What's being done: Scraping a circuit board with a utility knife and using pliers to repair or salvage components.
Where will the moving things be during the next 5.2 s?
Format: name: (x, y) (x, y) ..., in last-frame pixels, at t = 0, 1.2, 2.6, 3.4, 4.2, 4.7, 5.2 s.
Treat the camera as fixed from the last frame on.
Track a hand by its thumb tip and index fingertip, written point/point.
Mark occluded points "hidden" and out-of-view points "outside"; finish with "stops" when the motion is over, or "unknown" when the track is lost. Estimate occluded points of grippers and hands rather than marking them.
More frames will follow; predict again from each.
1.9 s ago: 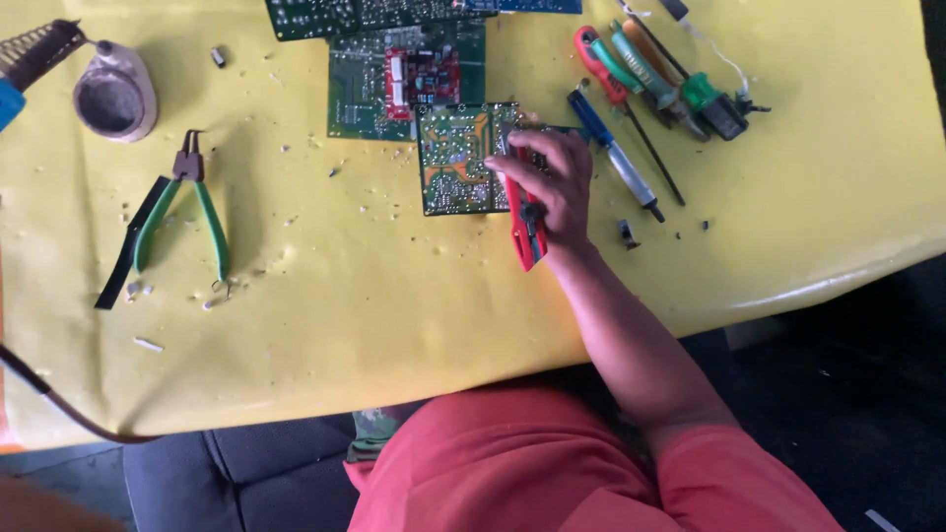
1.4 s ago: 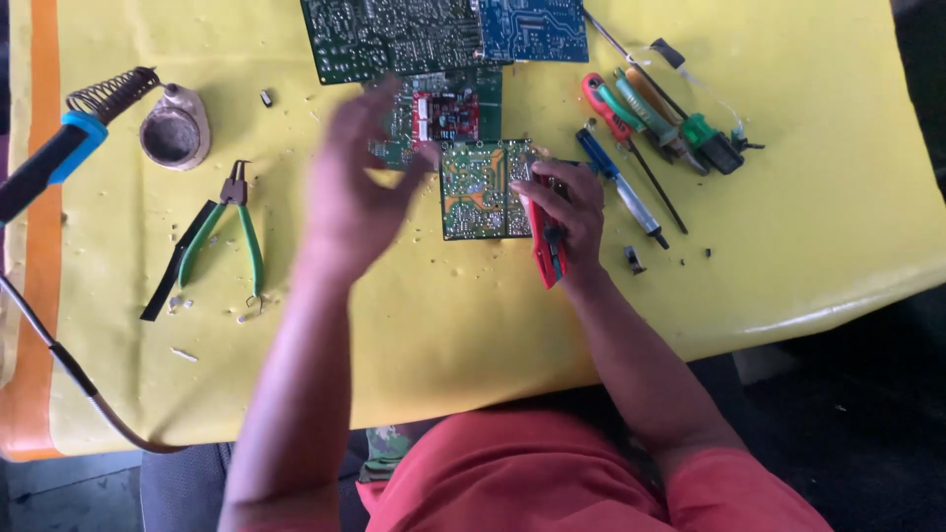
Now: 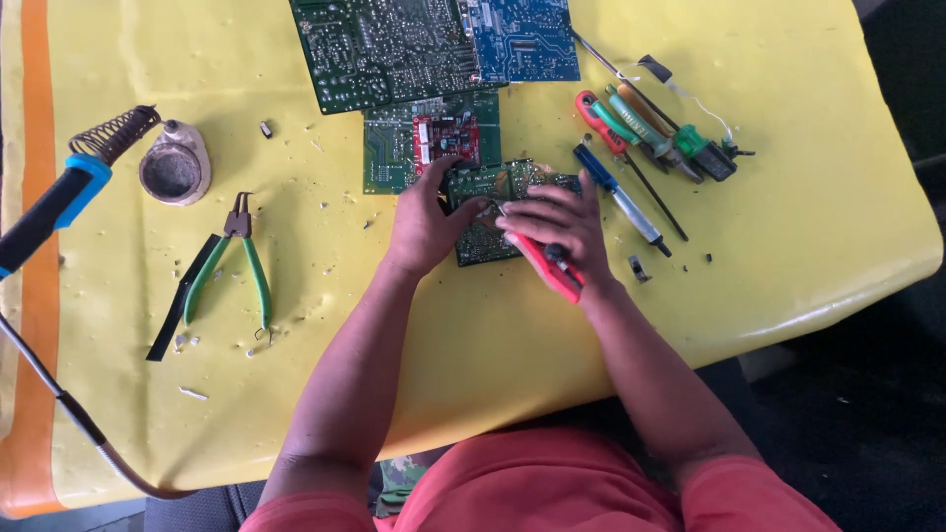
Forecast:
red utility knife: (545, 265) (638, 211) (631, 213) (625, 218) (629, 208) (627, 214) (612, 228)
right hand: (512, 229)/(507, 218) (571, 202)/(577, 187) (573, 207)/(577, 199) (569, 210)/(570, 203) (573, 208)/(572, 199) (570, 212)/(567, 202) (561, 216)/(559, 206)

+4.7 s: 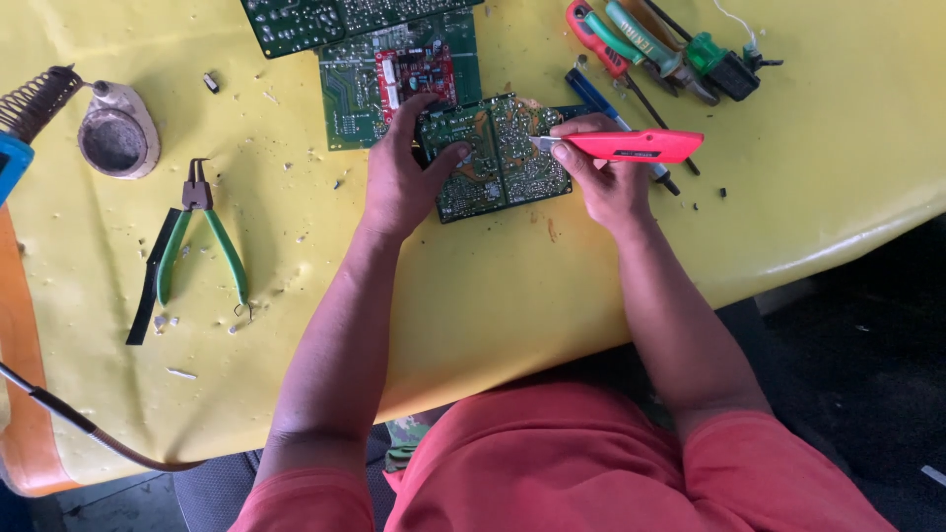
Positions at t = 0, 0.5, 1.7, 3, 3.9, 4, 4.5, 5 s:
red utility knife: (625, 146) (607, 166) (655, 102) (548, 74) stops
pliers with teal and orange handles: (662, 52) (662, 52) (662, 52) (645, 8) (642, 79) (629, 83) (605, 122) (600, 121)
right hand: (561, 148)/(558, 137) (549, 155)/(547, 143) (589, 114)/(580, 105) (631, 66)/(649, 34) (768, 5)/(714, 8) (743, 16)/(693, 15) (649, 124)/(635, 66) (648, 122)/(665, 67)

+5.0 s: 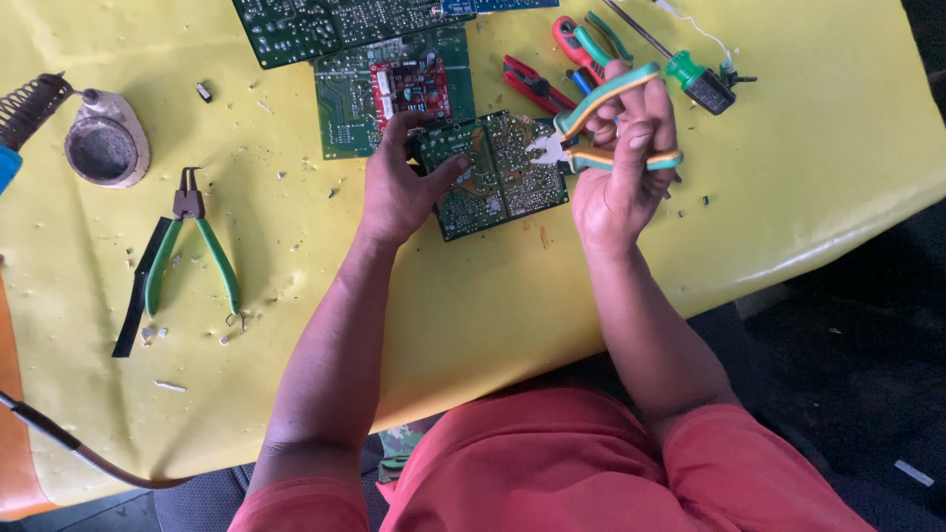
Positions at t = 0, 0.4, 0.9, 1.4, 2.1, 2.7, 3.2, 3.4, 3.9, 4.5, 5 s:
pliers with teal and orange handles: (594, 133) (590, 134) (585, 139) (590, 137) (571, 150) (611, 132) (610, 124) (608, 118) (607, 121) (590, 132) (587, 140)
right hand: (638, 135)/(653, 83) (595, 127)/(677, 72) (584, 144)/(647, 53) (605, 124)/(630, 61) (575, 129)/(570, 125) (700, 77)/(645, 90) (684, 75)/(631, 86) (689, 61)/(629, 68) (668, 70)/(650, 28) (614, 110)/(642, 53) (602, 125)/(642, 58)

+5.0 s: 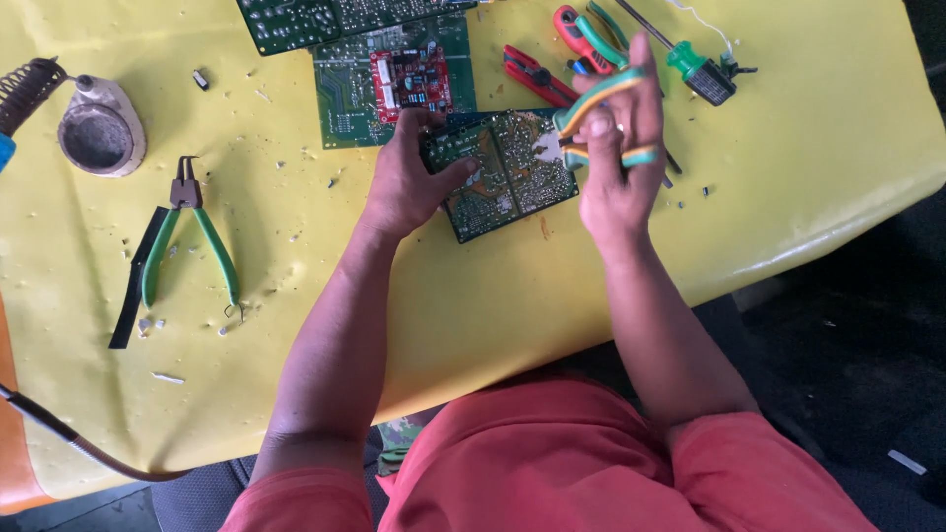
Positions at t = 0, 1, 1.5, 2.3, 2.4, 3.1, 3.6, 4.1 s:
pliers with teal and orange handles: (590, 130) (584, 108) (523, 89) (612, 108) (612, 110) (598, 136) (599, 130) (577, 132)
right hand: (605, 116)/(645, 48) (618, 55)/(580, 48) outside/(490, 29) (654, 51)/(629, 26) (660, 64)/(647, 24) (627, 129)/(613, 81) (624, 107)/(602, 72) (578, 110)/(559, 83)

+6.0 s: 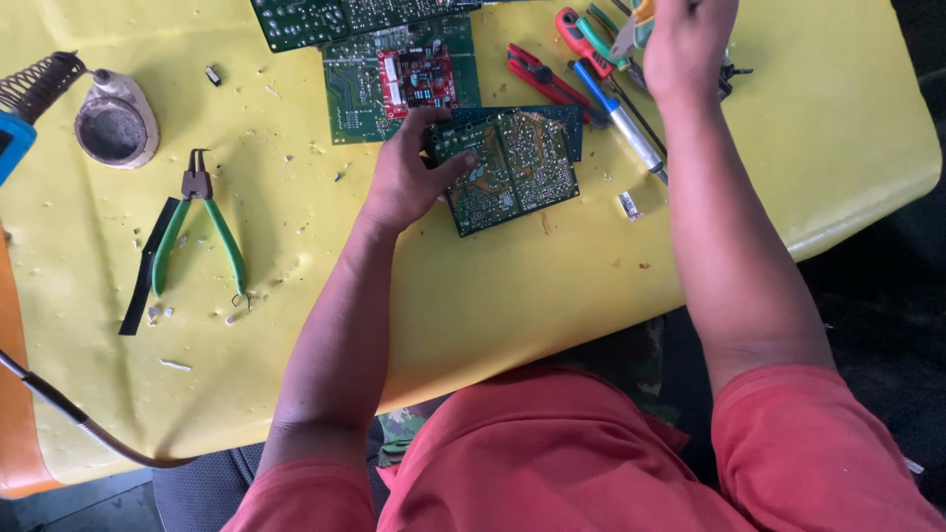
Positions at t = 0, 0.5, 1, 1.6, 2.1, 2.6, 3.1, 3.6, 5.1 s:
green and orange circuit board: (503, 170) (499, 163) (489, 121) (493, 122) (505, 134) (502, 143) (506, 143) (509, 124) (520, 151)
pliers with teal and orange handles: hidden (612, 93) (614, 93) (631, 84) stops
left hand: (474, 160)/(447, 118) (457, 140)/(444, 110) (430, 121)/(410, 86) (439, 150)/(426, 115) (438, 163)/(429, 156) (452, 160)/(450, 148) (458, 159)/(458, 147) (455, 152)/(452, 134) (519, 168)/(522, 155)

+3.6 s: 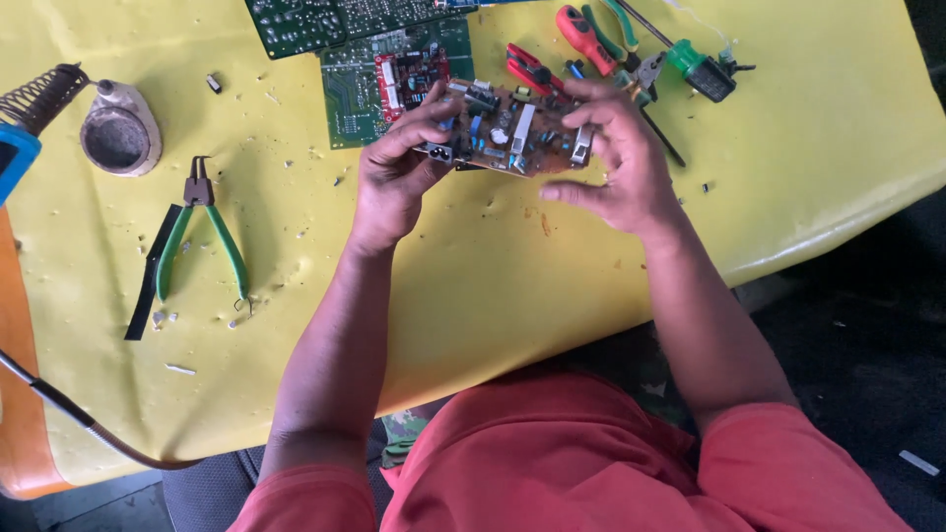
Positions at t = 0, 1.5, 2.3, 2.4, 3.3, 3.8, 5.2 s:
green and orange circuit board: (507, 130) (519, 157) (524, 154) (523, 154) (511, 158) (508, 159) (501, 157)
left hand: (454, 159)/(450, 142) (518, 173)/(520, 161) (527, 177)/(527, 164) (533, 177)/(531, 166) (486, 169)/(456, 135) (511, 187)/(496, 132) (478, 159)/(490, 130)
right hand: (558, 184)/(568, 121) (526, 164)/(532, 151) (593, 159)/(601, 114) (572, 179)/(562, 146) (556, 177)/(536, 129) (560, 182)/(542, 156) (535, 174)/(559, 82)

